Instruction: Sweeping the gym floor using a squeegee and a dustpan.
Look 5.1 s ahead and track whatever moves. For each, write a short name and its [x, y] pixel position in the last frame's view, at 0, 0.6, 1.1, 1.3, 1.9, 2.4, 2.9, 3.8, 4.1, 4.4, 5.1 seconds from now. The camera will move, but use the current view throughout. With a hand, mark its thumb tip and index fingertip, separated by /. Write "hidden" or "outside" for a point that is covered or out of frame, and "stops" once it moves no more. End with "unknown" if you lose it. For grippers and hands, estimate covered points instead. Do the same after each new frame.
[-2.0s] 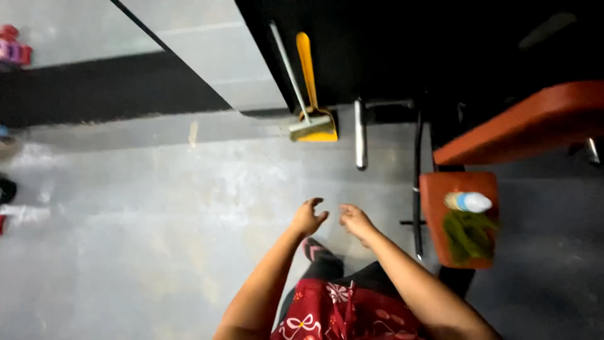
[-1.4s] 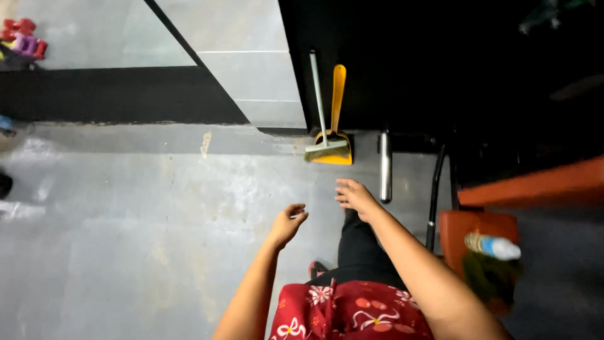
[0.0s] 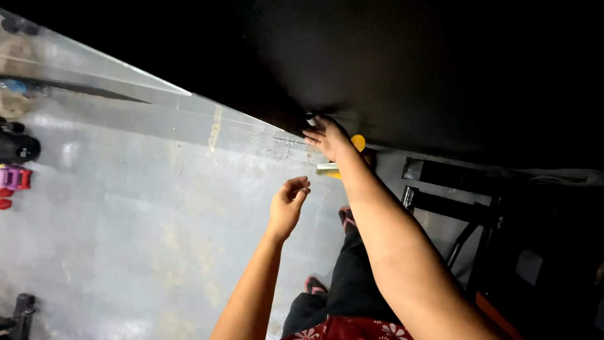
pale green squeegee broom: [326, 167] [340, 193] [355, 218] [358, 219] [360, 221] [334, 250] [289, 276] [281, 189] [268, 263] [262, 248] [274, 279]
yellow long-handled dustpan: [357, 149] [357, 149] [334, 162] [360, 170] [335, 163] [294, 206] [271, 269] [281, 268] [277, 269] [278, 270] [277, 275]
left hand: [304, 190]/[305, 180] [321, 177]/[317, 161] [366, 150]/[371, 130] [361, 154]/[364, 143] [307, 173]/[305, 168] [236, 253]/[241, 254] [230, 333]/[235, 331] [257, 335]/[262, 338] [250, 337]/[256, 336] [250, 336]/[257, 335] outside/[255, 339]
right hand: [321, 116]/[312, 116] [337, 225]/[340, 227] [362, 253]/[361, 254] [373, 264]/[368, 257] [396, 267]/[385, 246] [377, 285]/[369, 262] [324, 301]/[315, 281] [292, 202]/[296, 202] [285, 283]/[290, 281] [284, 244]/[286, 241] [300, 293]/[300, 283]

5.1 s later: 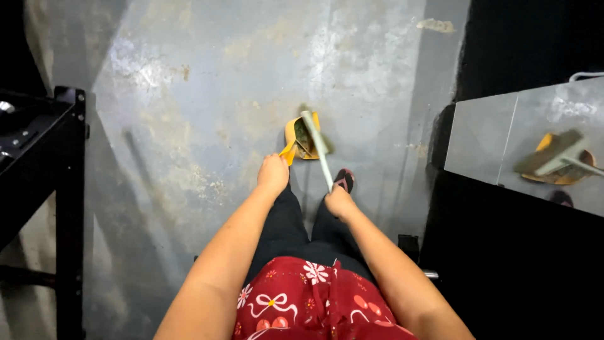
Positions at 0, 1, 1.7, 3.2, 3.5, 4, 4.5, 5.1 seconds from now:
pale green squeegee broom: [321, 155] [329, 163] [348, 136] [344, 93] [328, 115] [256, 133] [285, 101] [151, 192]
yellow long-handled dustpan: [297, 141] [296, 143] [262, 140] [242, 127] [233, 135] [200, 158] [152, 197] [149, 201]
left hand: [283, 157]/[278, 161] [282, 159]/[277, 164] [224, 163]/[231, 167] [221, 151]/[222, 155] [222, 155]/[227, 158] [178, 191]/[189, 190] [140, 236]/[151, 233] [141, 220]/[152, 225]
right hand: [332, 197]/[335, 191] [319, 197]/[322, 196] [376, 180]/[372, 174] [396, 120]/[390, 118] [328, 144]/[332, 145] [299, 158]/[300, 153] [305, 129]/[307, 127] [196, 192]/[197, 181]

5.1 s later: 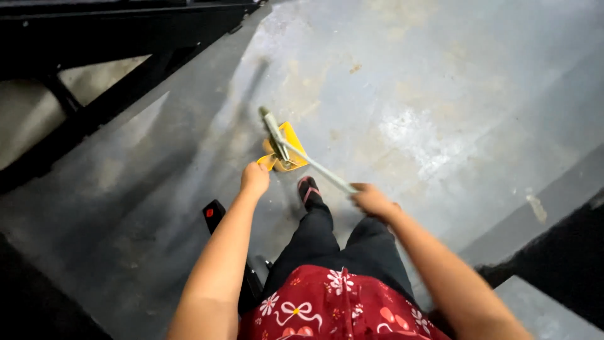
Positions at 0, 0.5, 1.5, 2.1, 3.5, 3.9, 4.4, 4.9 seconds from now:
pale green squeegee broom: [307, 159] [393, 144] [383, 128] [451, 79] [404, 84] [264, 148] [323, 93] [242, 152]
yellow long-handled dustpan: [281, 154] [274, 155] [274, 156] [303, 122] [259, 145] [232, 160] [209, 171] [186, 179]
left hand: [263, 163]/[264, 173] [265, 165]/[265, 173] [258, 165]/[263, 175] [278, 153]/[285, 159] [242, 179]/[253, 181] [227, 180]/[237, 184] [194, 204]/[205, 202] [180, 202]/[194, 205]
right hand: [353, 198]/[350, 185] [402, 189]/[403, 188] [427, 169]/[427, 176] [481, 123]/[494, 123] [428, 102]/[430, 99] [293, 176]/[295, 172] [361, 102]/[368, 98] [260, 188]/[264, 182]

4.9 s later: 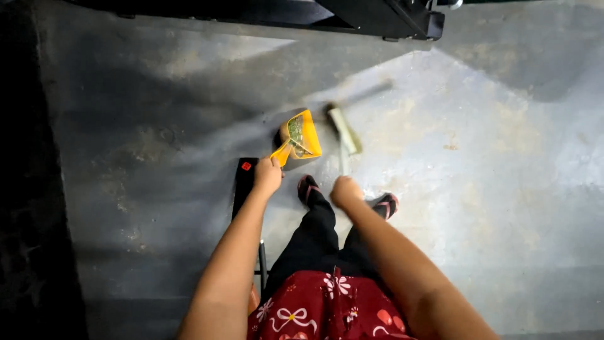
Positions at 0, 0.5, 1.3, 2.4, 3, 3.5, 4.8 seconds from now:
pale green squeegee broom: [344, 149] [347, 142] [435, 111] [254, 89] [374, 83] [269, 94] [305, 94]
yellow long-handled dustpan: [293, 140] [288, 141] [277, 126] [252, 94] [243, 92] [240, 101] [172, 113]
left hand: [275, 155]/[280, 165] [272, 146]/[281, 148] [241, 142]/[252, 147] [226, 110]/[234, 122] [231, 106]/[237, 116] [223, 119]/[231, 126] [142, 146]/[155, 148]
right hand: [337, 189]/[341, 186] [400, 181]/[396, 177] [460, 142]/[463, 148] [270, 140]/[281, 122] [377, 121]/[382, 122] [316, 128]/[319, 126] [334, 110]/[339, 115]

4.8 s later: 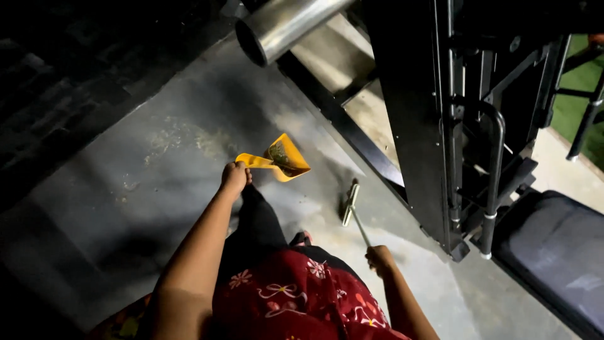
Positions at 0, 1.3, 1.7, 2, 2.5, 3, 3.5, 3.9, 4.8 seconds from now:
pale green squeegee broom: [358, 221] [298, 155] [324, 196] [331, 198] [316, 193] [300, 109] [286, 131] [332, 166] [292, 151]
yellow long-handled dustpan: [278, 161] [229, 97] [235, 98] [247, 100] [254, 94] [257, 76] [256, 87] [257, 90] [220, 72]
left hand: [242, 161]/[248, 169] [207, 90]/[203, 102] [216, 87]/[213, 98] [224, 88]/[220, 100] [231, 85]/[227, 94] [234, 71]/[231, 84] [240, 81]/[239, 87] [236, 83]/[233, 91] [179, 56]/[176, 67]
right hand: [367, 249]/[368, 256] [290, 189]/[287, 192] [316, 215]/[315, 225] [321, 217]/[319, 226] [310, 199]/[309, 205] [270, 121]/[276, 126] [286, 175]/[290, 172] [313, 183]/[314, 187] [286, 180]/[282, 189]

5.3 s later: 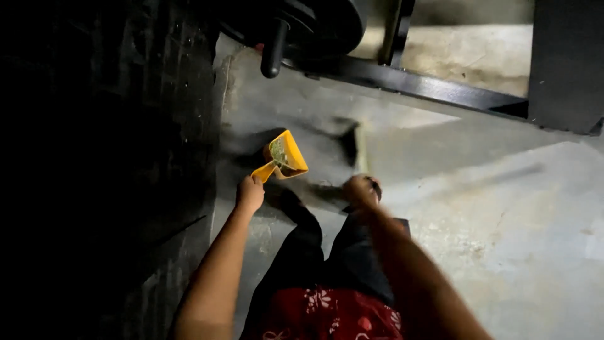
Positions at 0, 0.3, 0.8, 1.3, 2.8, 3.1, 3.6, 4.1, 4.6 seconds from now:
pale green squeegee broom: [361, 156] [302, 165] [371, 138] [297, 159] [263, 80] [244, 127] [258, 122] [241, 170] [265, 199]
yellow long-handled dustpan: [280, 160] [276, 160] [269, 159] [271, 159] [242, 167] [239, 169] [235, 187] [220, 210] [224, 213]
left hand: [259, 176]/[259, 185] [259, 170]/[257, 176] [258, 171]/[258, 179] [244, 184]/[248, 192] [233, 209]/[235, 214] [234, 213]/[229, 214] [206, 252]/[218, 248] [195, 255]/[207, 256] [201, 244]/[212, 255]
right hand: [350, 200]/[353, 198] [321, 208]/[327, 203] [384, 177]/[387, 178] [327, 191]/[334, 186] [292, 110]/[293, 99] [284, 132]/[289, 127] [302, 133]/[299, 128] [259, 210]/[262, 199] [311, 211]/[316, 211]

